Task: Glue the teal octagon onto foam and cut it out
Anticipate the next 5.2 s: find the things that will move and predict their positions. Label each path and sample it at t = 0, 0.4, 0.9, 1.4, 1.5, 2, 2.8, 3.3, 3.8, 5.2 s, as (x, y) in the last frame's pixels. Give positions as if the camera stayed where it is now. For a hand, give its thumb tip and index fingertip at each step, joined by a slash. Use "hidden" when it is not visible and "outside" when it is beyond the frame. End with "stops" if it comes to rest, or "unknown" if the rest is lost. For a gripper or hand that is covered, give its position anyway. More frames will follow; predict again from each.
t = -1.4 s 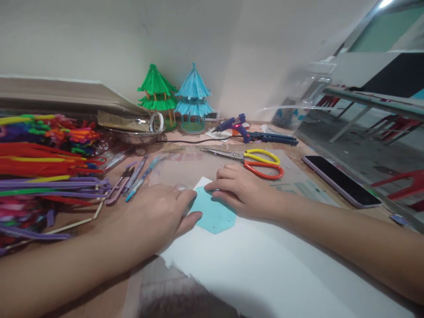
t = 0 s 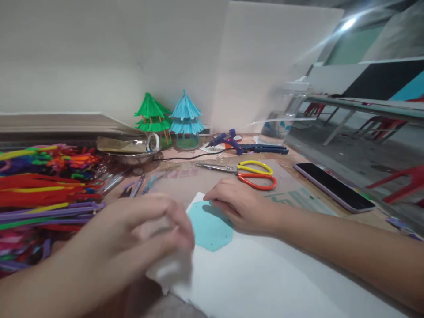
left hand: (170, 237)/(178, 233) (189, 224)/(193, 214) (189, 224)/(191, 219) (191, 224)/(193, 216) (191, 224)/(192, 217) (192, 223)/(198, 211) (187, 212)/(186, 208) (188, 209)/(188, 216) (188, 207)/(191, 212) (194, 216)/(191, 219)
right hand: (213, 204)/(204, 206) (215, 208)/(203, 212) (214, 207)/(205, 214) (216, 204)/(207, 211) (216, 204)/(208, 211) (218, 201)/(209, 211) (216, 194)/(213, 200) (213, 194)/(219, 200) (218, 196)/(206, 206) (208, 207)/(197, 211)

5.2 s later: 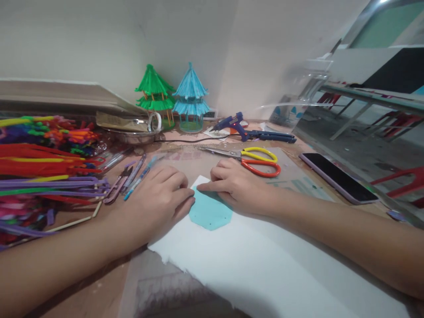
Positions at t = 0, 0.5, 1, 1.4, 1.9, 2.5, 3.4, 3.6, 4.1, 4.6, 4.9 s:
white foam sheet: (266, 262) (266, 262) (266, 262) (266, 262) (266, 262) (266, 262) (266, 262) (276, 265) (285, 273) (239, 228) (242, 228)
teal paper octagon: (210, 207) (210, 207) (210, 207) (210, 207) (210, 207) (210, 207) (210, 207) (210, 205) (211, 204) (194, 208) (197, 211)
left hand: (194, 195)/(190, 198) (194, 196)/(193, 196) (195, 195)/(188, 200) (195, 198)/(195, 189) (195, 198)/(193, 191) (195, 197)/(193, 193) (189, 194)/(200, 182) (189, 192)/(200, 183) (186, 189)/(196, 176) (194, 201)/(194, 177) (194, 209)/(197, 181)
right hand: (208, 188)/(196, 191) (212, 186)/(200, 191) (213, 185)/(203, 192) (214, 183)/(200, 189) (222, 177)/(214, 188) (225, 178)/(218, 192) (241, 186)/(245, 184) (250, 214)/(254, 195) (252, 208)/(258, 208) (225, 171)/(216, 167) (221, 199)/(209, 206)

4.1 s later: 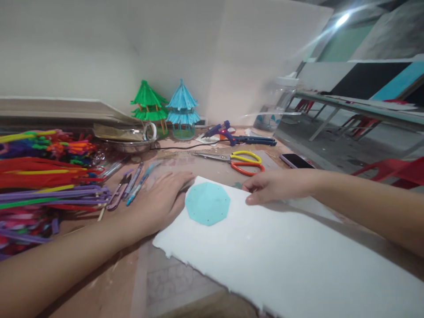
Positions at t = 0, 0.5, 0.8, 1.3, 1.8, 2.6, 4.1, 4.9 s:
white foam sheet: (268, 249) (232, 221) stops
teal paper octagon: (207, 203) (192, 208) (196, 209) stops
left hand: (185, 191)/(193, 180) (192, 201)/(191, 181) (193, 209)/(194, 184) (196, 210)/(194, 184) (195, 209)/(195, 185) (192, 207)/(196, 189) (191, 209)/(199, 189) (187, 208)/(202, 188)
right hand: (242, 204)/(247, 203) (218, 174)/(209, 171) (215, 198)/(206, 205) (224, 210)/(217, 223) (220, 219)/(212, 227) (220, 204)/(215, 214) (236, 164)/(235, 169) (225, 142)/(225, 138)

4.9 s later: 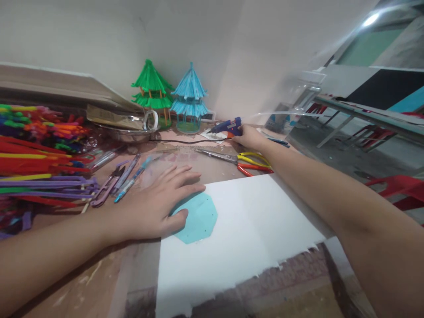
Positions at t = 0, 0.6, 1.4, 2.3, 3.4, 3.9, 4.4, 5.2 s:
dark blue hot glue gun: (230, 127) (247, 127) (243, 158) (234, 172) (235, 172) (236, 172) (239, 172) (244, 172)
left hand: (184, 212)/(203, 190) (184, 212)/(201, 195) (190, 209)/(195, 199) (192, 210)/(194, 200) (191, 209)/(193, 199) (192, 209)/(194, 199) (190, 208)/(194, 199) (189, 206)/(194, 198)
right hand: (232, 140)/(233, 135) (231, 146)/(232, 147) (227, 167)/(242, 183) (221, 184)/(233, 189) (221, 187)/(222, 184) (224, 186)/(223, 183) (227, 185)/(226, 180) (230, 187)/(232, 181)

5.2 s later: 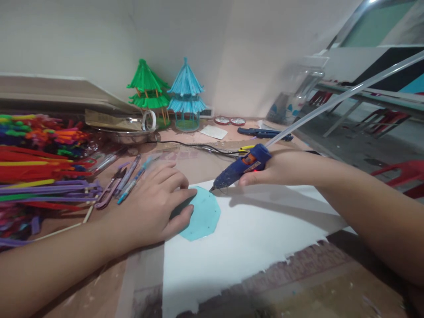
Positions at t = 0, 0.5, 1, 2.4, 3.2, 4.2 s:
dark blue hot glue gun: (244, 166) (246, 166) (255, 115) (228, 120) stops
left hand: (190, 204)/(195, 195) (191, 203)/(196, 196) (190, 204)/(195, 195) (190, 206)/(199, 192) (192, 200)/(190, 192) (165, 151)/(159, 165)
right hand: (231, 182)/(233, 176) (234, 181)/(237, 171) (237, 130)/(241, 140) (225, 184)/(214, 191) (218, 192)/(206, 195) (222, 179)/(220, 176)

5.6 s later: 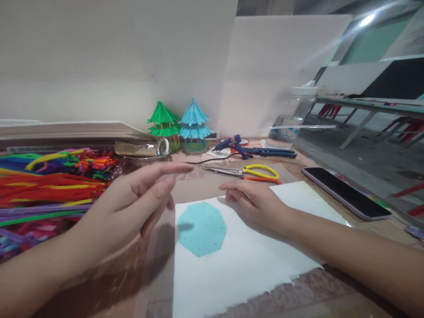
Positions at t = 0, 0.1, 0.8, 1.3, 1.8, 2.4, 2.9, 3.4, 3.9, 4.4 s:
left hand: (173, 177)/(187, 166) (183, 207)/(202, 167) (192, 208)/(191, 202) (196, 213)/(206, 214) (198, 209)/(198, 205) stops
right hand: (233, 192)/(219, 191) (231, 191)/(219, 192) (228, 197)/(226, 198) (226, 197)/(224, 200) (290, 155)/(287, 159) (283, 169)/(290, 171) (283, 172)/(289, 170) (289, 168)/(293, 172) (269, 161)/(263, 163) (282, 160)/(278, 163)

